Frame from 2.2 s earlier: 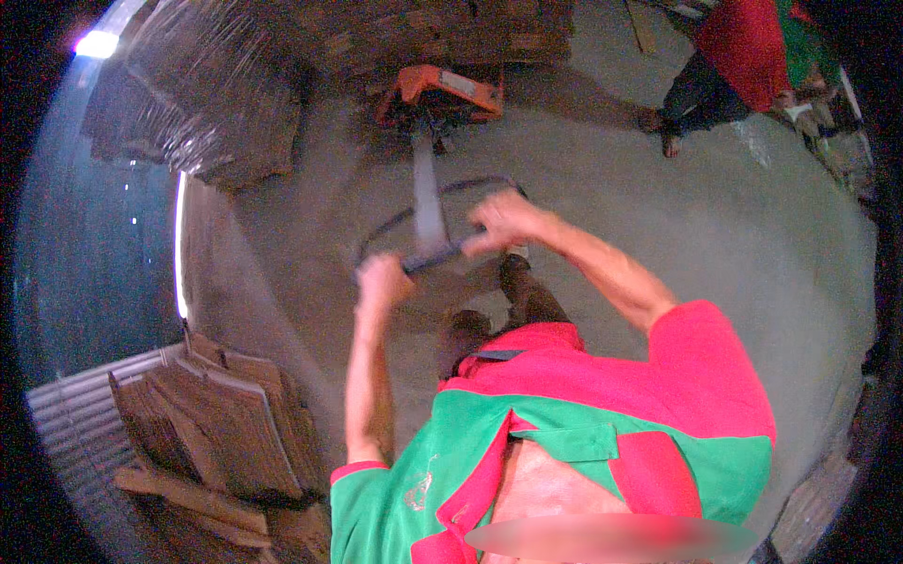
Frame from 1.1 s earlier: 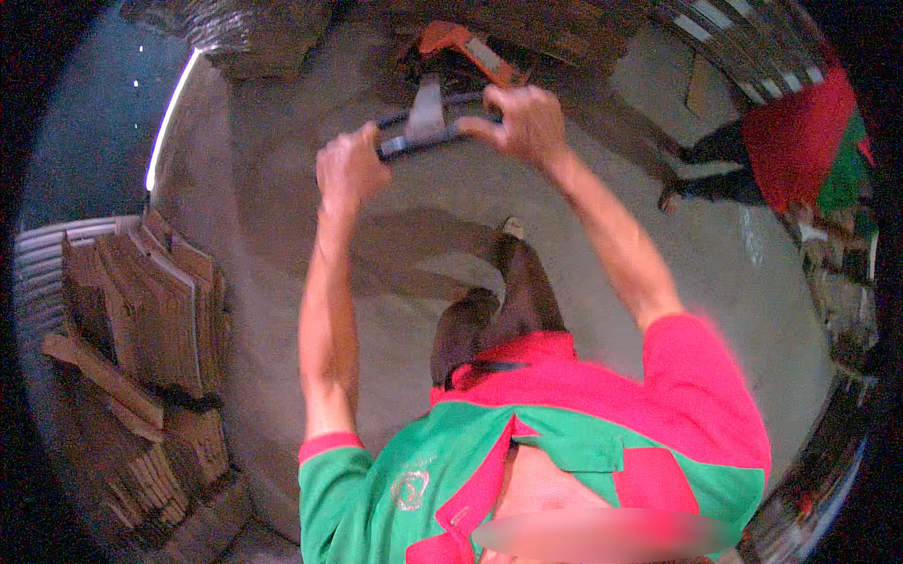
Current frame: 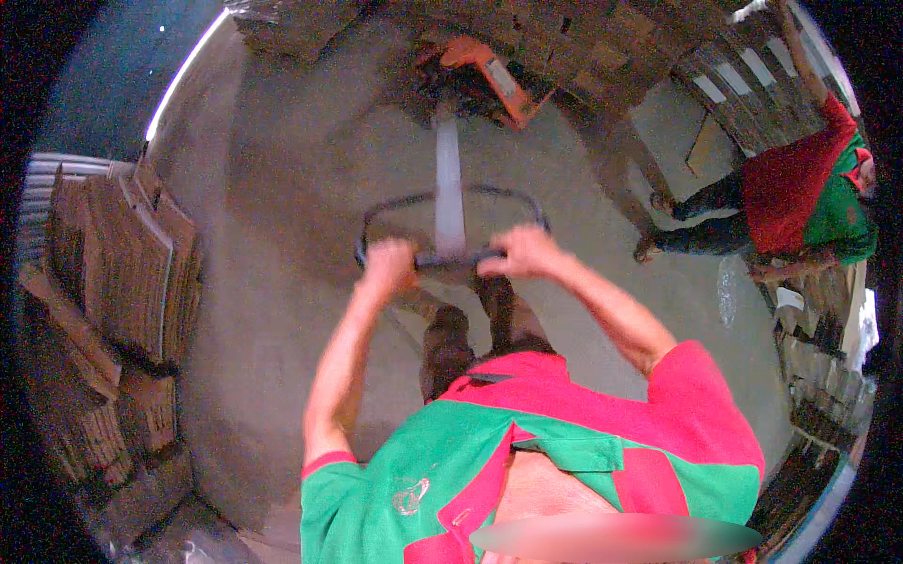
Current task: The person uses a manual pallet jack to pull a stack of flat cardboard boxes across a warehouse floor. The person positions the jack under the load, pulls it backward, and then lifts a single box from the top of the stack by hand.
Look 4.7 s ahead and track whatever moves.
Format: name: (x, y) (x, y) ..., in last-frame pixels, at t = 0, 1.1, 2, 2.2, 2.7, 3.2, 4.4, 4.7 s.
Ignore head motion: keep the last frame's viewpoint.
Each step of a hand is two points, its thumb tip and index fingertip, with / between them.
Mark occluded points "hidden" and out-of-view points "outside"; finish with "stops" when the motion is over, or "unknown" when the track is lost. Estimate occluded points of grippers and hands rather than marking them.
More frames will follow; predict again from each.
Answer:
orange manual pallet jack: (463, 78) (511, 129) (488, 202) (480, 228) (458, 217) (462, 233) (450, 330) (443, 352)
tall stack of bundled flat cardboard boxes: (557, 39) (557, 39) (557, 39) (557, 39) (557, 39) (554, 171) (500, 227) (460, 242)
left hand: (404, 273)/(402, 259) (474, 271)/(470, 265) (441, 332)/(437, 320) (408, 276)/(405, 253) (405, 364)/(399, 350) (425, 390)/(422, 389) (468, 436)/(464, 429) (475, 457)/(468, 451)
right hand: (481, 272)/(500, 250) (536, 275)/(550, 248) (522, 349)/(544, 318) (518, 292)/(552, 271) (484, 384)/(504, 353) (479, 406)/(502, 374) (520, 426)/(535, 391) (523, 454)/(537, 421)

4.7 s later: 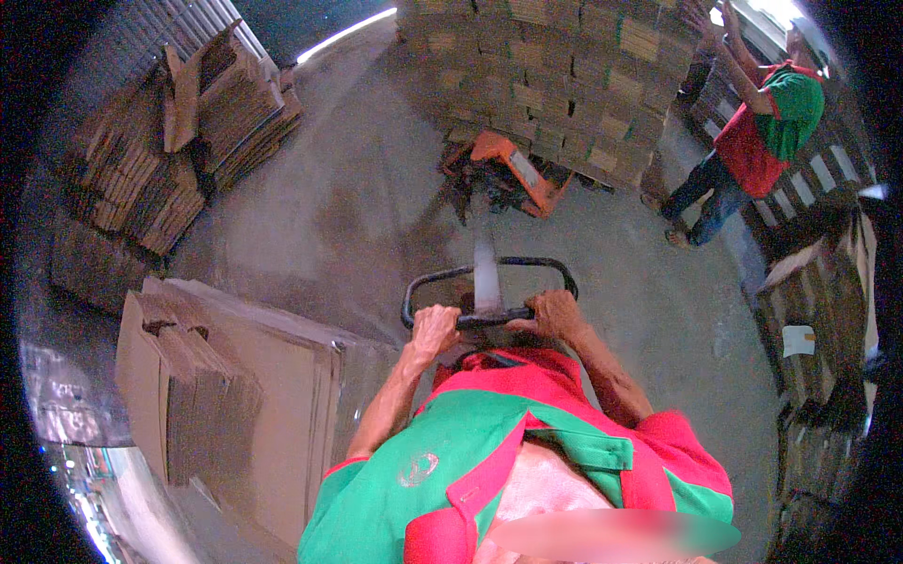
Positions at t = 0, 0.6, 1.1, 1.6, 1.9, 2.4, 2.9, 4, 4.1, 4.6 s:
orange manual pallet jack: (494, 166) (488, 151) (509, 124) (495, 88) (485, 72) (487, 54) (463, 68) (431, 86) (439, 99) (473, 90)
tall stack of bundled flat cardboard boxes: (539, 78) (520, 62) (518, 44) (500, 30) (496, 26) (489, 10) (445, 6) (450, 10) (456, 12) (465, 23)
left hand: (455, 327)/(452, 316) (471, 327)/(470, 312) (524, 289)/(519, 274) (549, 199)/(547, 184) (549, 184)/(545, 165) (542, 145)/(538, 125) (418, 38)/(410, 30) (441, 23)/(438, 15) (453, 29)/(452, 19) (483, 15)/(482, 11)
right hand: (508, 324)/(532, 306) (536, 316)/(554, 297) (584, 250)/(592, 235) (608, 164)/(612, 155) (605, 141)/(609, 134) (597, 96)/(598, 92) (524, 34)/(523, 30) (533, 43)/(546, 50) (543, 47)/(554, 55) (571, 21)/(583, 31)

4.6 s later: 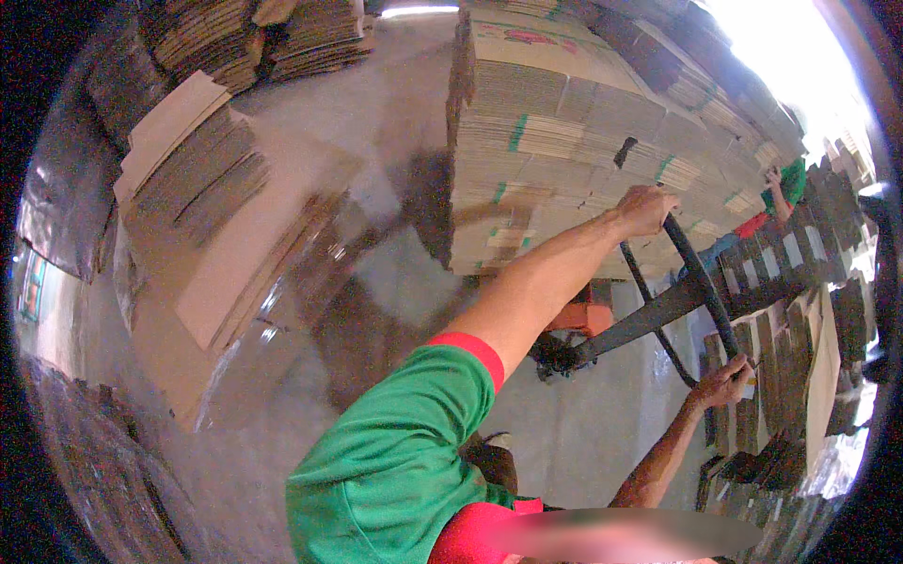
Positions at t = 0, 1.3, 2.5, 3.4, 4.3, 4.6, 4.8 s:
orange manual pallet jack: (576, 327) (626, 255) (649, 227) (639, 215) (655, 197) (661, 182) (661, 169)
tall stack of bundled flat cardboard boxes: (607, 148) (602, 146) (655, 133) (634, 112) (641, 107) (645, 102) (645, 92)
left hand: (662, 213)/(666, 207) (647, 211)/(650, 198) (594, 168)/(588, 167) (542, 171)/(539, 159) (603, 141)/(599, 131) (629, 144)/(629, 138) (645, 151)/(646, 147)
right hand: (746, 351)/(741, 354) (715, 216)/(708, 212) (664, 187)/(660, 189) (662, 204)/(660, 200) (669, 150)/(666, 151) (663, 129)/(656, 130) (650, 119)/(643, 120)

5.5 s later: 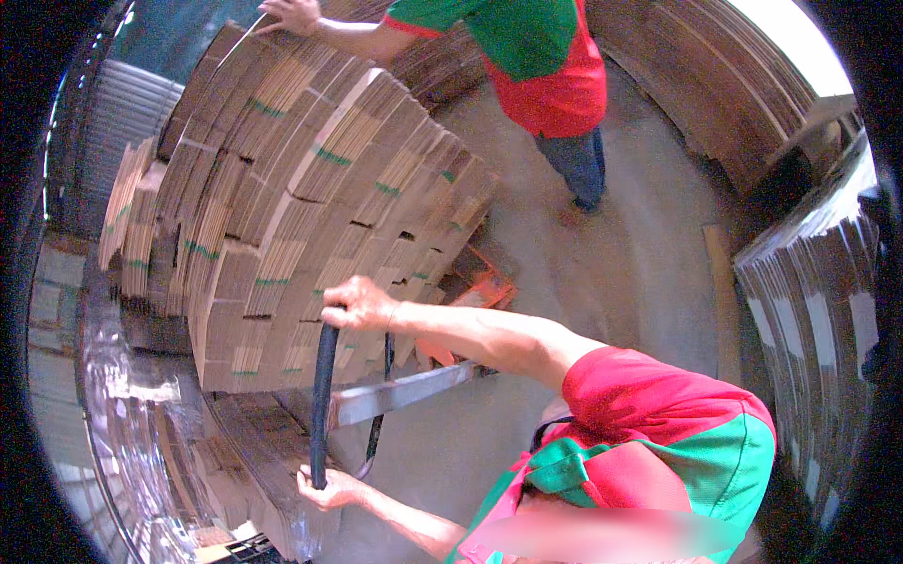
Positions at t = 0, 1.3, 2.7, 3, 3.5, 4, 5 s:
orange manual pallet jack: (466, 321) (448, 399) (515, 511) (517, 550) outside outside (539, 557)
tall stack of bundled flat cardboard boxes: (310, 219) (315, 322) (419, 505) (418, 546) outside (389, 545) (413, 544)
left hand: (302, 466)/(299, 472) (425, 511)/(416, 510) (573, 559)/(571, 560) outside outside outside outside
right hand: (323, 316)/(337, 310) (465, 363)/(473, 366) (638, 537)/(646, 520) outside/(639, 558) outside outside outside

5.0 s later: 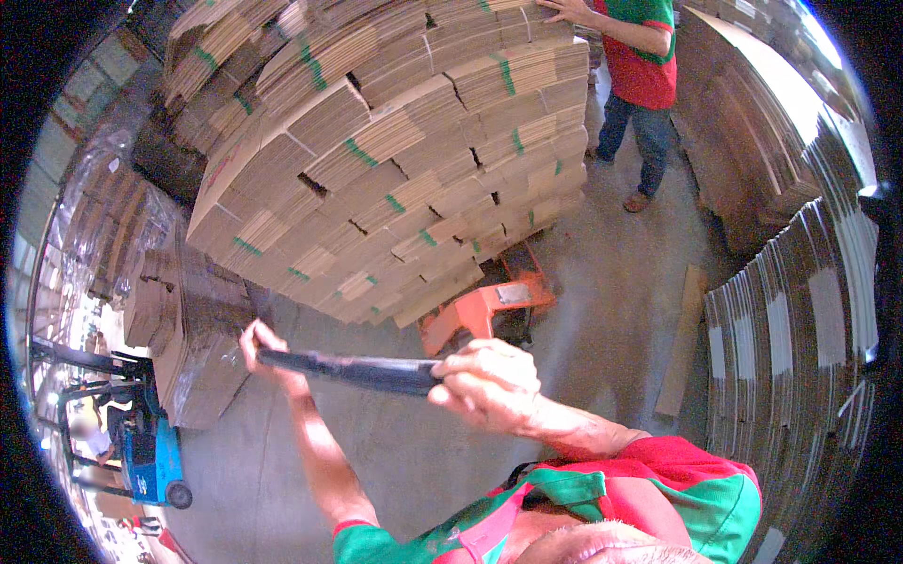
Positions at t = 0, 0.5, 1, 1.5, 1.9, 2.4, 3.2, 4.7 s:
orange manual pallet jack: (483, 310) (448, 390) (562, 367) (577, 383) (571, 389) (584, 415) (431, 489) (379, 409)
tall stack of bundled flat cardboard boxes: (395, 155) (331, 237) (473, 242) (555, 208) (556, 223) (565, 274) (382, 379) (336, 243)
left hand: (256, 328)/(256, 325) (309, 335)/(299, 335) (435, 420)/(420, 423) (431, 467)/(423, 472) (413, 482)/(406, 488) (400, 487)/(392, 491) (471, 533)/(456, 535) (370, 407)/(375, 399)
right hand: (424, 396)/(445, 385) (524, 283)/(540, 278) (538, 250)/(541, 232) (503, 297)/(499, 283) (476, 305)/(472, 289) (512, 310)/(506, 287) (658, 321)/(631, 311) (429, 522)/(434, 525)

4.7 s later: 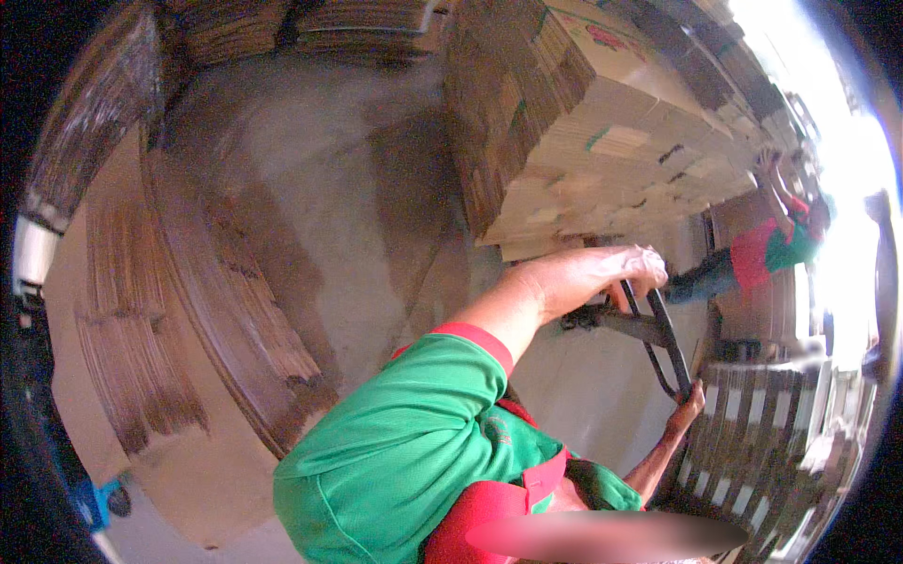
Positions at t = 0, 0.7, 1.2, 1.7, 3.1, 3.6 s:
orange manual pallet jack: (600, 307) (550, 276) (606, 267) (628, 286) (619, 392) (654, 420)
tall stack of bundled flat cardboard boxes: (600, 127) (556, 131) (608, 157) (613, 186) (656, 333) (706, 356)
left hand: (629, 300)/(638, 290) (505, 316)/(504, 315) (535, 310)/(539, 309) (621, 315)/(621, 306) (518, 477)/(519, 473) (602, 482)/(605, 478)
right hand: (701, 382)/(688, 391) (541, 402)/(547, 425) (580, 408)/(594, 420) (702, 351)/(698, 359) (586, 490)/(600, 480) (663, 479)/(676, 460)

